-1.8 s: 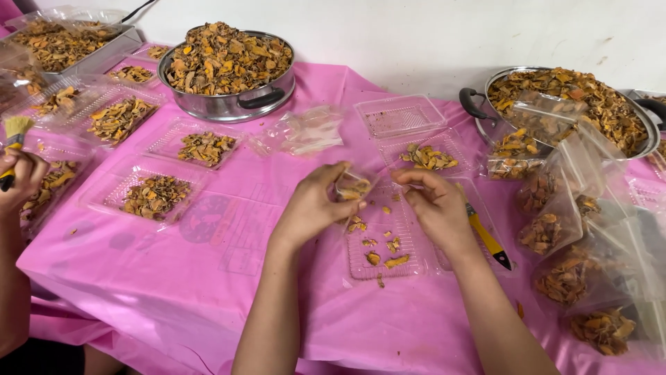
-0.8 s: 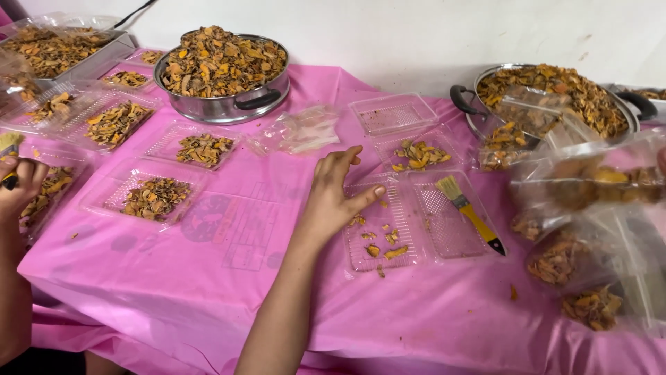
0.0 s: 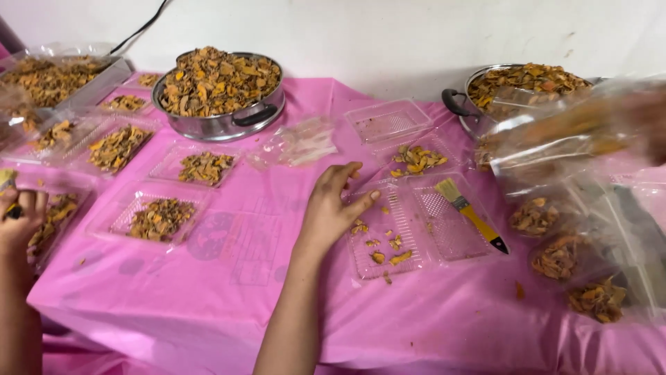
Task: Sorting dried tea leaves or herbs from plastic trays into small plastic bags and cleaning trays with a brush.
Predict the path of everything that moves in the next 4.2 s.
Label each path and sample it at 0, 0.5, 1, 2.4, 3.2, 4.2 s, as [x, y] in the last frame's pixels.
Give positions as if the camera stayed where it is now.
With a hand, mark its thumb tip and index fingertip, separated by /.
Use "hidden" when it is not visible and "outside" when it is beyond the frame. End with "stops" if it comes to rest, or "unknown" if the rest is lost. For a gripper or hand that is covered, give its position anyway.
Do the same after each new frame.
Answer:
small clear zip bag of dried herbs: hidden [512, 109] [398, 158] [342, 231] [344, 219] [348, 197]
left hand: [376, 199]/[359, 168] [364, 193]/[353, 172] [371, 193]/[334, 147] [375, 213]/[359, 210] [367, 202]/[353, 200] [361, 222]/[337, 171]

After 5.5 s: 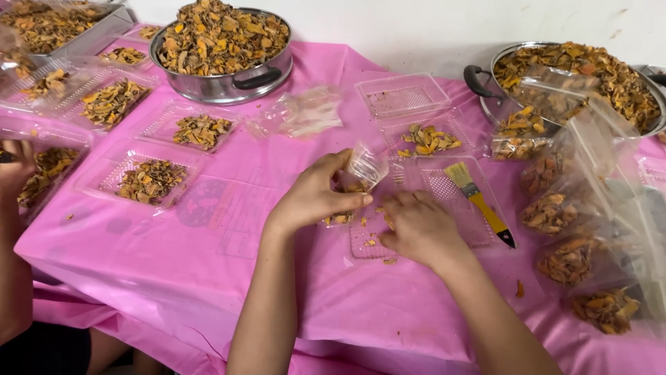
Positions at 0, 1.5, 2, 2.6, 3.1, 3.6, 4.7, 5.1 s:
small clear zip bag of dried herbs: [354, 185] [350, 190] [348, 190] [348, 190] [352, 197] [363, 200] [357, 192] [363, 200]
left hand: [368, 207]/[356, 156] [361, 207]/[344, 156] [360, 208]/[341, 160] [362, 208]/[342, 162] [363, 216]/[343, 172] [370, 223]/[360, 175] [363, 214]/[345, 169] [367, 224]/[358, 175]
right hand: [383, 239]/[384, 211] [378, 241]/[357, 216] [365, 240]/[353, 229] [362, 241]/[348, 229] [386, 216]/[377, 213] [405, 195]/[392, 183] [403, 203]/[398, 197] [404, 194]/[393, 187]

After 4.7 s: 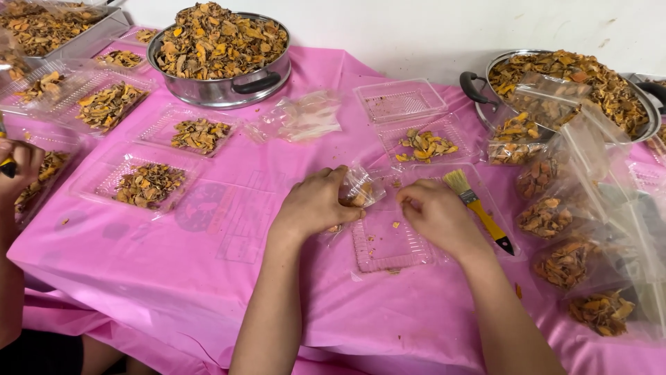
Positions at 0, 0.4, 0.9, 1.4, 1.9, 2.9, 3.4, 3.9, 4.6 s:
small clear zip bag of dried herbs: [356, 196] [362, 203] [363, 201] [371, 206] [352, 174] [402, 196] [522, 123] [416, 148] [384, 199]
left hand: [362, 218]/[344, 173] [367, 227]/[357, 179] [369, 224]/[352, 177] [373, 230]/[364, 181] [361, 194]/[335, 144] [406, 220]/[398, 161] [387, 183]/[356, 132] [334, 148]/[329, 131] [376, 169]/[378, 164]
right hand: [402, 207]/[397, 200] [402, 198]/[392, 190] [392, 225]/[396, 224] [395, 195]/[390, 188] [371, 254]/[373, 241] [408, 190]/[413, 188] [534, 106]/[540, 138] [436, 152]/[439, 155] [396, 178]/[392, 160]

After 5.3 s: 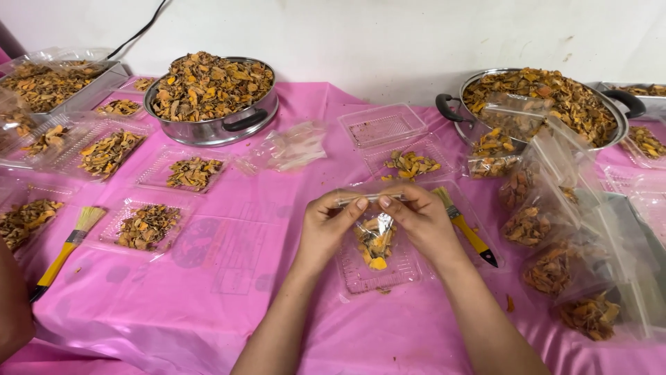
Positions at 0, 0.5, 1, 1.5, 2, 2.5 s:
small clear zip bag of dried herbs: [375, 235] [370, 237] [406, 198] [499, 176] [500, 180] [500, 185]
clear plastic clamshell tray: [409, 240] [409, 240] [409, 240] [409, 240] [409, 240] [368, 222]
yellow-handled brush: [466, 227] [466, 227] [466, 227] [466, 227] [466, 227] [422, 222]
left hand: [372, 199]/[373, 197] [370, 199]/[375, 207] [350, 188]/[359, 188] [361, 197]/[357, 196] [333, 225]/[330, 197] [288, 199]/[292, 175]
right hand: [376, 203]/[372, 196] [382, 209]/[376, 205] [430, 186]/[425, 178] [528, 171]/[518, 187] [481, 173]/[474, 183] [418, 226]/[426, 215]

